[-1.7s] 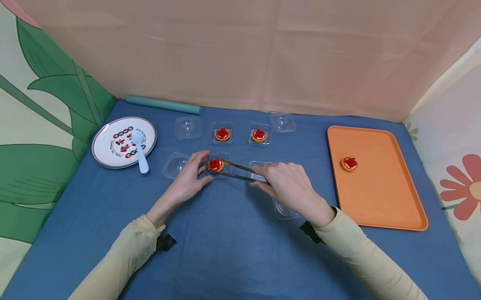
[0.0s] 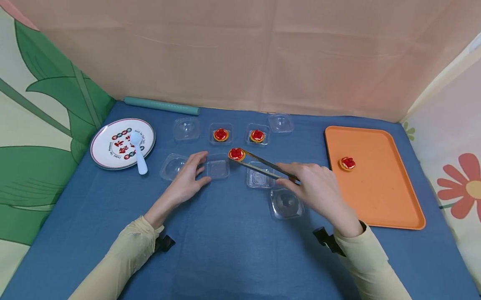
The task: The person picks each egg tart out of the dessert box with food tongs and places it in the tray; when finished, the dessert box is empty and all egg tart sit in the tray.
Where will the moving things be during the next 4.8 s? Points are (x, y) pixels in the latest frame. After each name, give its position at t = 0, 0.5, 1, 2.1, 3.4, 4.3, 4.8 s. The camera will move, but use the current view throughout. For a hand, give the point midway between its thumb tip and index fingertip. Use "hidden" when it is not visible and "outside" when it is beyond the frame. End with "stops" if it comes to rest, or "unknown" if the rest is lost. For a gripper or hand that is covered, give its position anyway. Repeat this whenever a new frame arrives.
metal food tongs: (265, 167) (285, 165) (306, 163) (359, 170) (397, 191) (401, 192) (406, 189)
egg tart with red topping: (237, 154) (255, 149) (277, 143) (331, 142) (376, 165) stops
right hand: (272, 175) (290, 173) (312, 173) (365, 179) (406, 202) (411, 206) (416, 203)

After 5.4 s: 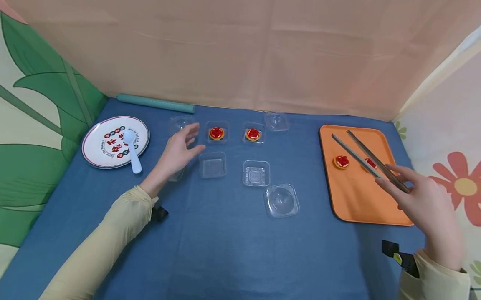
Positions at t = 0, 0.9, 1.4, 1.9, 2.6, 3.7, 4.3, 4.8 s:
metal food tongs: (370, 160) (283, 140) (253, 138) (242, 139) stops
left hand: (199, 136) (206, 128) (207, 130) unknown
right hand: (377, 175) (296, 152) (262, 147) (252, 148) (245, 145) stops

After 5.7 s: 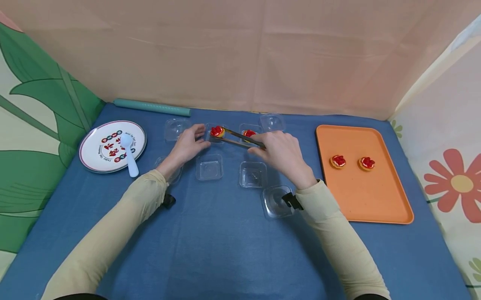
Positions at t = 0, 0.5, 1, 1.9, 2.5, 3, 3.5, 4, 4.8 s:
metal food tongs: (240, 139) (243, 140) (258, 142) (297, 150) (316, 159) (330, 172) (352, 193) (362, 209) (369, 218)
egg tart with red topping: (217, 132) (220, 131) (233, 131) (268, 134) (287, 139) (300, 148) (321, 166) (337, 179) (342, 188)
right hand: (246, 147) (252, 148) (265, 150) (304, 159) (324, 169) (336, 180) (358, 204) (373, 221) (380, 232)

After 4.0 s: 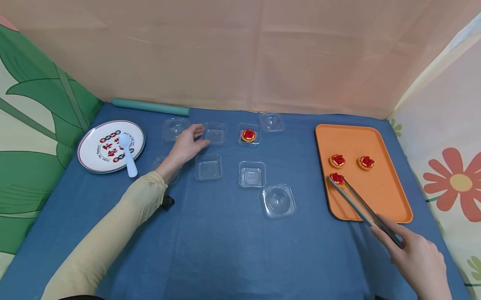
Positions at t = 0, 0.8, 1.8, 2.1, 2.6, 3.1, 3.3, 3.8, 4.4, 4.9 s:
metal food tongs: (362, 208) (368, 217) (371, 212) (353, 197) (315, 165) (283, 148) (277, 145) (270, 143) (266, 141) (264, 140)
egg tart with red topping: (337, 179) (341, 188) stops
left hand: (202, 133) (202, 133) (202, 129) (205, 126) (219, 124) (237, 128) (240, 128) stops
right hand: (372, 221) (379, 232) (382, 227) (363, 210) (324, 178) (294, 157) (286, 154) (280, 151) (277, 148) (276, 147)

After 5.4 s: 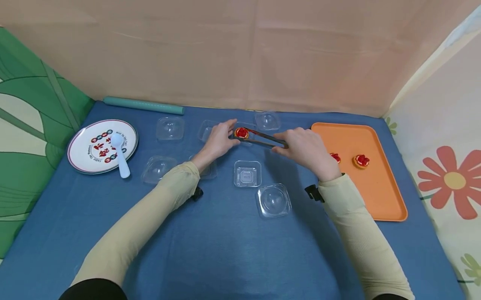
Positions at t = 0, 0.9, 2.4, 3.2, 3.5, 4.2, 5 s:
metal food tongs: (259, 139) (262, 137) (286, 142) (304, 150) (314, 155) (342, 167) (375, 189)
egg tart with red topping: (241, 133) (243, 131) (259, 131) (275, 136) (284, 139) (310, 148) (341, 164)
right hand: (270, 145) (273, 143) (293, 149) (312, 159) (322, 163) (349, 176) (383, 199)

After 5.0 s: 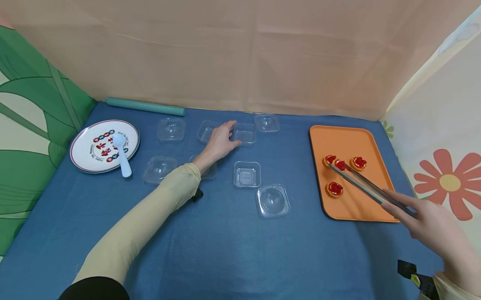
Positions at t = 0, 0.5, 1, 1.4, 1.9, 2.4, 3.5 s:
metal food tongs: (371, 189) (390, 203) (396, 211) (397, 212) (402, 212) (372, 194) hidden
egg tart with red topping: (339, 165) (358, 180) (364, 188) stops
right hand: (379, 199) (400, 215) (407, 222) (409, 224) (415, 225) (383, 206) unknown

